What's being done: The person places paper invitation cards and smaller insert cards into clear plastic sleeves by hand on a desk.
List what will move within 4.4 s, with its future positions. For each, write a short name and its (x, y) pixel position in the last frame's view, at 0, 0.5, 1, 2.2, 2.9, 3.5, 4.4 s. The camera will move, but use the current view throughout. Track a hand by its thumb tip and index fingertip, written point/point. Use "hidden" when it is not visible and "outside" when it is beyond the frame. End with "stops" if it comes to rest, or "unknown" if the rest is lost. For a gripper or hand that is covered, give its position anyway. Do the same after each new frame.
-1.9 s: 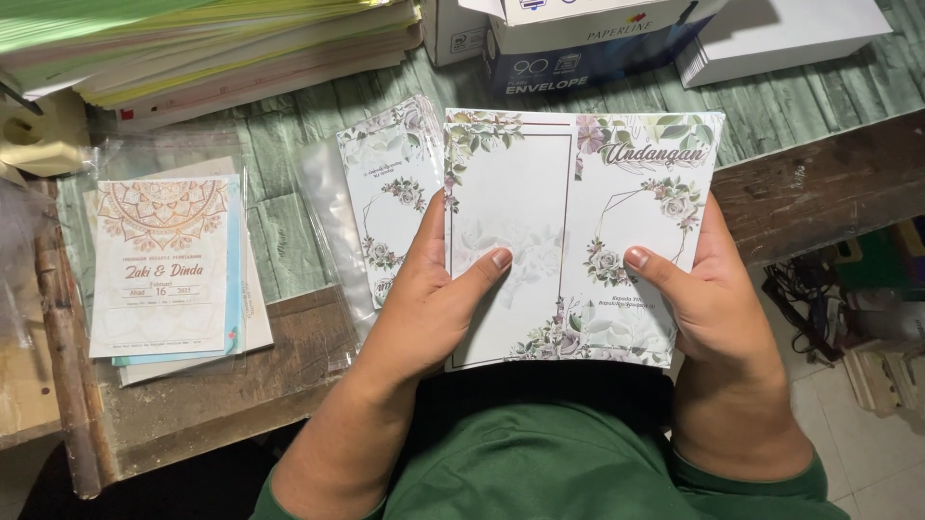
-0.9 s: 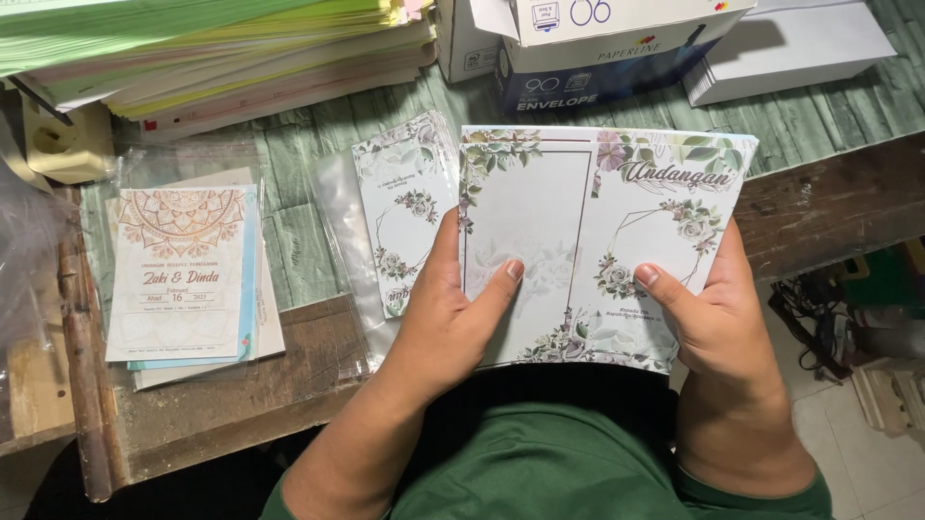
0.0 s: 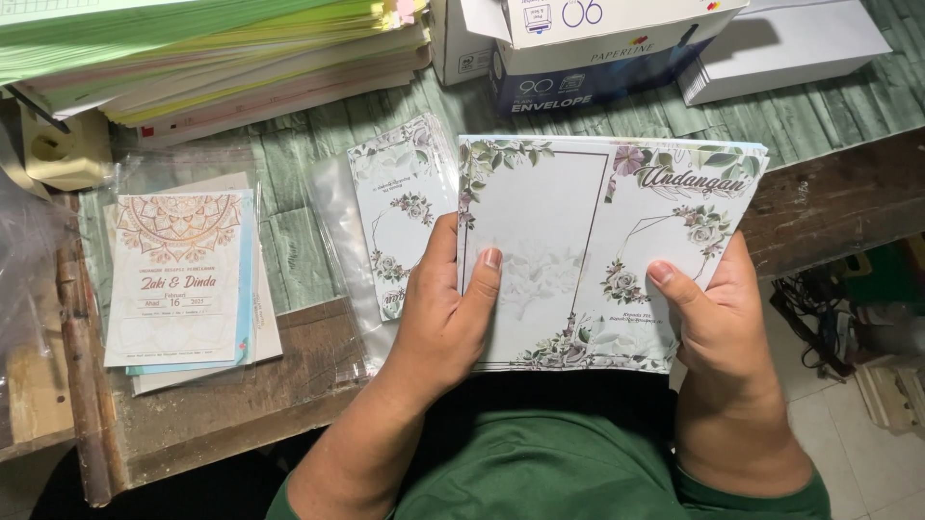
stack of floral invitation cards: (598, 253) (574, 252) (579, 250) (722, 233) (722, 233) (617, 181) (602, 182)
left hand: (492, 253)/(496, 228) (485, 238)/(496, 215) (489, 241)/(496, 213) (597, 276)/(570, 221) (607, 281)/(585, 227) (585, 262)/(535, 177) (601, 315)/(614, 285)
right hand: (659, 267)/(685, 202) (646, 235)/(646, 185) (653, 238)/(660, 189) (708, 259)/(781, 236) (712, 253)/(788, 230) (670, 192)/(670, 146) (655, 179)/(700, 134)

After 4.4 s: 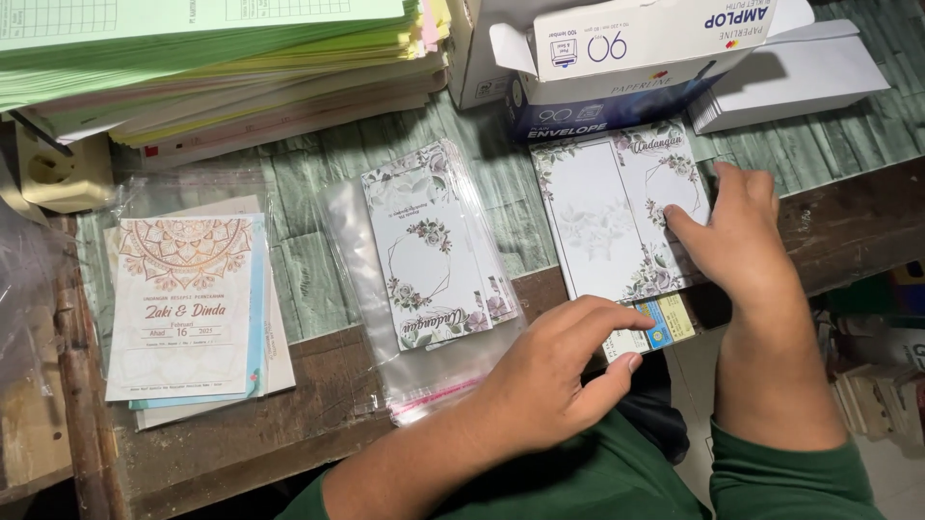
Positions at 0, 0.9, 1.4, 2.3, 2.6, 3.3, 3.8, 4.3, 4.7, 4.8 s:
stack of floral invitation cards: (622, 214) (643, 211) stops
folded floral invitation card: (425, 246) (425, 246) (425, 246) (460, 202) (477, 196) (477, 195) (446, 229) (276, 198) (476, 193) (502, 215)
clear plastic sleeve: (428, 250) (428, 250) (442, 267) (453, 224) (466, 213) (466, 220) (447, 228) (459, 206) (469, 312) (469, 312)
left hand: (635, 358)/(647, 327) (489, 399)/(475, 309) (456, 382)/(469, 356) (374, 312)/(377, 316) (402, 295)/(400, 276) (393, 307)/(398, 279) (378, 313)/(392, 290) (94, 232)/(111, 225) (350, 230)/(332, 225) (368, 234)/(349, 230)
right hand: (669, 208)/(712, 164) (578, 235)/(607, 166) (555, 275)/(523, 239) (524, 180)/(511, 181) (533, 175)/(519, 178) (536, 176)/(524, 177) (520, 192)/(511, 187) (518, 193)/(509, 175) (574, 206)/(523, 224) (605, 198)/(517, 225)

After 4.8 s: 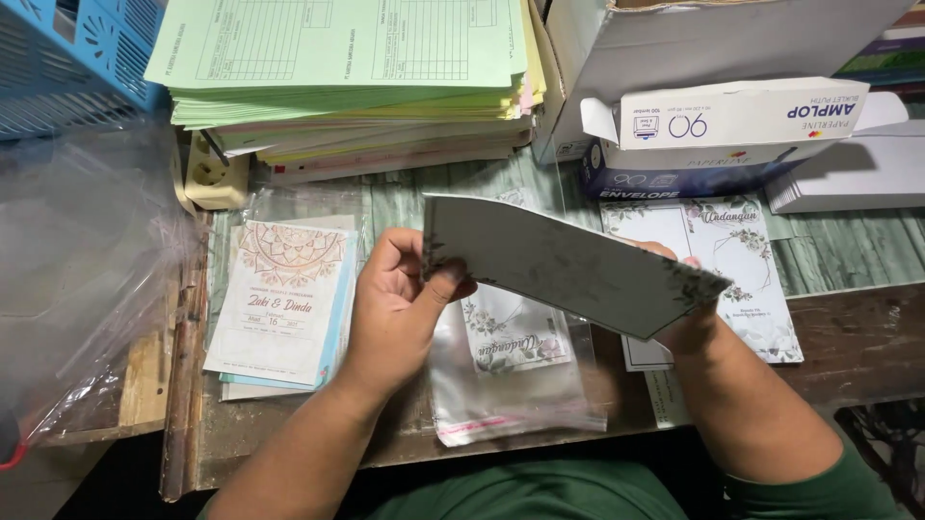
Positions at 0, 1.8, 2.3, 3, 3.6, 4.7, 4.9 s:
folded floral invitation card: (571, 263) (557, 221) (568, 277) (582, 284) (543, 267) (479, 281) (473, 281)
left hand: (452, 262)/(435, 256) (142, 264)/(94, 333) (567, 348)/(522, 223) (586, 384)/(538, 244) (469, 296)/(521, 322) (505, 291)/(496, 232) (459, 286)/(474, 214)
right hand: (674, 261)/(584, 274) (617, 249)/(603, 232) (651, 300)/(590, 208) (603, 361)/(576, 237) (641, 282)/(604, 239) (543, 397)/(525, 288) (549, 327)/(530, 297)

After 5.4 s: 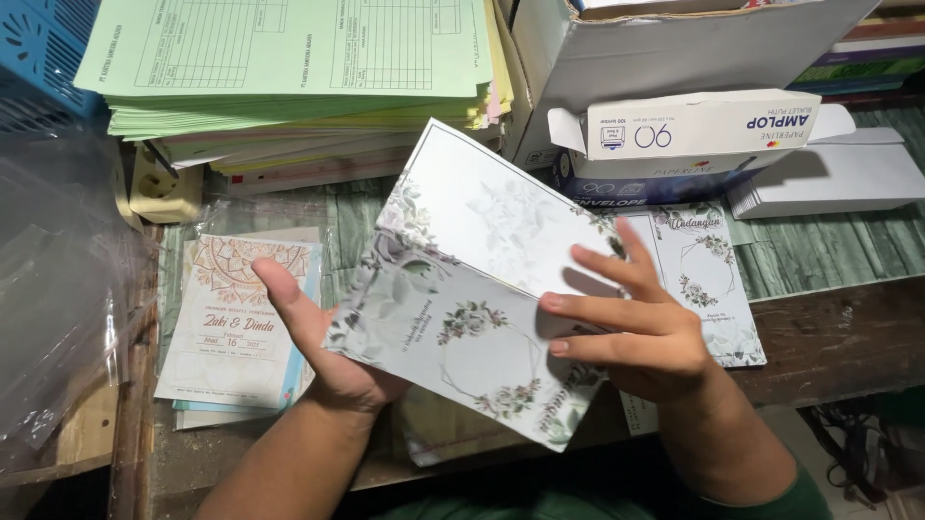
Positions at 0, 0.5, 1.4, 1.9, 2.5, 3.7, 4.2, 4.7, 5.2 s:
folded floral invitation card: (484, 286) (537, 249) (640, 281) (675, 296) outside (666, 291) (660, 288) stops
left hand: (260, 273)/(416, 215) (444, 268)/(438, 221) (505, 358)/(498, 285) (555, 390)/(572, 378) (553, 386)/(565, 374) (668, 436)/(649, 454) (673, 384)/(696, 351) (670, 365)/(687, 341) (673, 366)/(689, 333)
right hand: (560, 359)/(553, 349) (697, 243)/(744, 181) (709, 331)/(763, 262) (756, 326)/(764, 298) (891, 348)/(897, 318) (728, 336)/(712, 319) (719, 338)/(709, 318) (711, 332)/(700, 305) (705, 326)/(698, 299)

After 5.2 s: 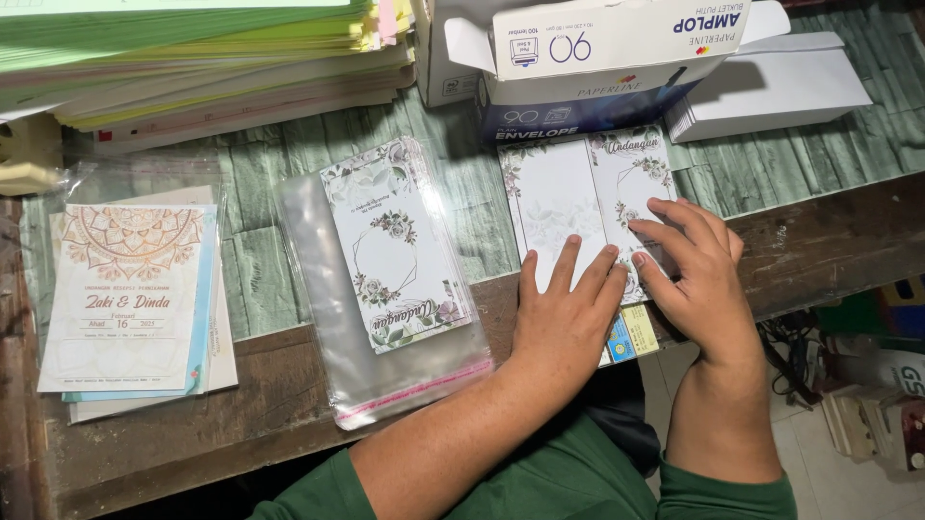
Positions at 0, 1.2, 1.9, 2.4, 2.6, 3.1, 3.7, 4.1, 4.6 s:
left hand: (607, 300)/(621, 265) (604, 305)/(620, 271) (599, 308)/(621, 279) (600, 305)/(621, 281) (602, 304)/(622, 280) (612, 302)/(618, 279) (637, 379)/(603, 299) (621, 373)/(594, 275) (626, 370)/(595, 268)
right hand: (637, 257)/(631, 229) (636, 258)/(630, 232) (595, 169)/(584, 138) (595, 169)/(586, 139) (595, 169)/(587, 136) (593, 178)/(584, 139) (549, 235)/(569, 169) (582, 226)/(567, 179) (624, 305)/(595, 247)

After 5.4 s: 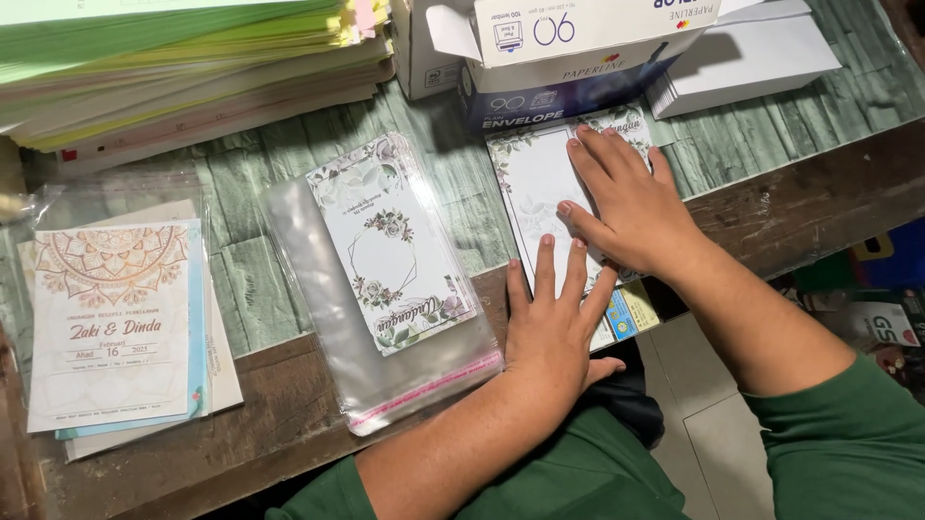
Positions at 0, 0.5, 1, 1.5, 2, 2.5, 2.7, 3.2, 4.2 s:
right hand: (561, 206)/(571, 148) (600, 184)/(587, 184) (594, 193)/(605, 208) (594, 188)/(603, 203) (597, 177)/(599, 193) (597, 174)/(612, 187) (584, 166)/(604, 188) (574, 161)/(598, 174) (573, 166)/(598, 178)

